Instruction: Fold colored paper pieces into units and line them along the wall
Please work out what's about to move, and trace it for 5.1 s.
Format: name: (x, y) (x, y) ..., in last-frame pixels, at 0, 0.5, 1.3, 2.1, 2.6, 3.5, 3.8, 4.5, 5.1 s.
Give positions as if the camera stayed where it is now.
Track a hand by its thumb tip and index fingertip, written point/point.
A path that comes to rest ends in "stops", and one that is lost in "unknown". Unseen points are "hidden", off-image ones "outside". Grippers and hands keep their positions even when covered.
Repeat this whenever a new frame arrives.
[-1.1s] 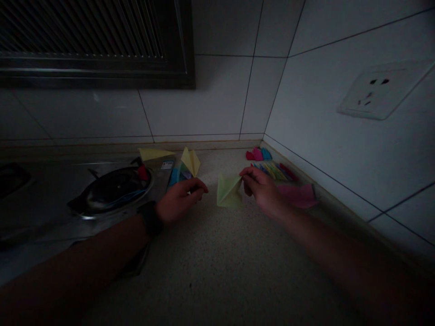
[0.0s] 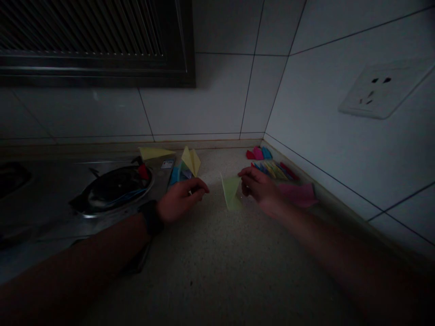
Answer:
light green paper airplane: (230, 190) (227, 185) (227, 175) (224, 176) (227, 177) (229, 180) (228, 182) (226, 181) (227, 178)
left hand: (204, 191)/(208, 193) (206, 191)/(206, 180) (197, 177)/(197, 180) (196, 175)/(194, 187) (201, 180)/(203, 176) (208, 188)/(204, 184) (207, 188)/(205, 185) (204, 183)/(203, 184) (200, 179)/(202, 181)
right hand: (241, 177)/(241, 177) (245, 174)/(241, 174) (245, 175)/(242, 178) (241, 175)/(242, 181) (244, 175)/(245, 176) (245, 178)/(249, 180) (246, 177)/(249, 179) (243, 177)/(244, 179) (244, 176)/(247, 180)

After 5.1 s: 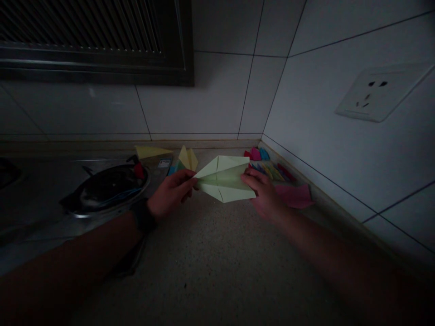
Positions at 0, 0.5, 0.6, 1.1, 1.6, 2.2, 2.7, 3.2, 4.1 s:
right hand: (241, 176)/(244, 181) (242, 175)/(245, 180) (242, 175)/(244, 179) (243, 177)/(239, 173) (243, 173)/(241, 170) stops

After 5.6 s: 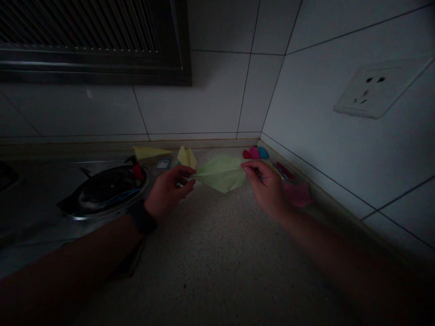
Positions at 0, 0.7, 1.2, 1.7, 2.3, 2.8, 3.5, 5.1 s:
light green paper airplane: (222, 173) (288, 179) (290, 190) (288, 195) (271, 199) (280, 199) (291, 195) (291, 195)
left hand: (196, 182)/(194, 174) (198, 188)/(199, 186) (201, 193)/(202, 192) (202, 195)/(203, 193) (201, 197)/(203, 196) (203, 200)/(206, 199) (204, 211)/(207, 210) unknown
right hand: (248, 168)/(243, 166) (303, 158)/(297, 160) (302, 171)/(297, 175) (300, 178)/(291, 178) (276, 197)/(271, 198) (275, 192)/(265, 190) (213, 187)/(208, 185) (209, 198)/(203, 199)

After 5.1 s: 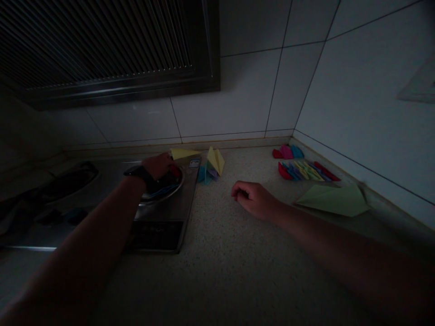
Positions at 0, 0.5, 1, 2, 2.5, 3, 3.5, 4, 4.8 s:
small red folded paper unit: (175, 170) (178, 165) (181, 159) (237, 188) (233, 189) (234, 182) (237, 181) (237, 182) (231, 184)
right hand: (239, 197)/(233, 197) (239, 197)/(233, 198) (238, 198)/(232, 198) (244, 182)/(242, 184) (236, 192)/(235, 190) (238, 187)/(237, 189) (239, 183)/(237, 186) (237, 190)/(233, 189) (241, 189)/(237, 188)

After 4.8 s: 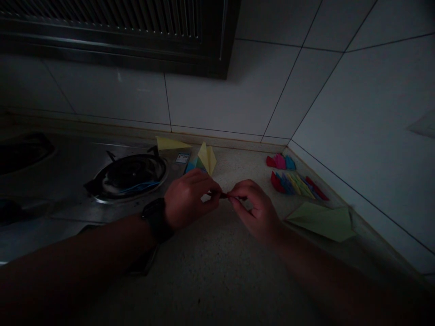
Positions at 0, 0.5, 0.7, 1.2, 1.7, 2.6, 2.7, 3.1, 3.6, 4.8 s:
small red folded paper unit: (225, 195) (224, 195) (223, 197) (223, 200) (225, 196) (228, 194) (228, 194) (228, 195) (226, 185) (227, 198)
left hand: (217, 194)/(219, 194) (219, 195)/(219, 195) (217, 196)/(219, 197) (218, 197)/(218, 199) (220, 194)/(221, 195) (222, 198)/(225, 197) (222, 199)/(225, 198) (221, 201)/(224, 200) (215, 189)/(219, 182) (220, 199)/(223, 199)
right hand: (233, 200)/(229, 199) (234, 199)/(231, 201) (232, 201)/(228, 202) (230, 204)/(226, 206) (233, 200)/(230, 202) (232, 198)/(233, 197) (232, 198)/(233, 198) (232, 199)/(233, 202) (240, 189)/(239, 187) (234, 201)/(232, 201)

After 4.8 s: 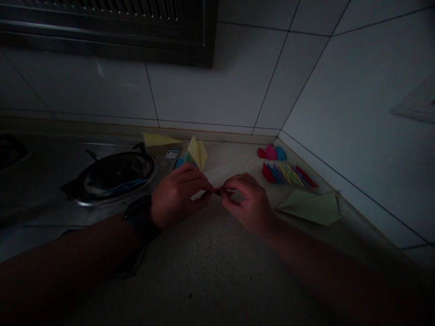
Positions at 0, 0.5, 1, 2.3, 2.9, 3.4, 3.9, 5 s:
small red folded paper unit: (217, 191) (217, 193) (216, 193) (215, 190) (216, 193) (218, 184) (215, 182) (213, 193)
left hand: (210, 192)/(213, 192) (211, 194)/(213, 195) (211, 194)/(212, 195) (209, 191)/(210, 193) (210, 194)/(209, 198) (205, 187)/(206, 185) (203, 183)/(205, 181) (207, 190)/(207, 192)
right hand: (224, 194)/(223, 194) (222, 195)/(222, 197) (221, 195)/(220, 196) (222, 193)/(216, 195) (222, 198)/(217, 198) (225, 190)/(225, 180) (229, 186)/(226, 184) (220, 196)/(217, 196)

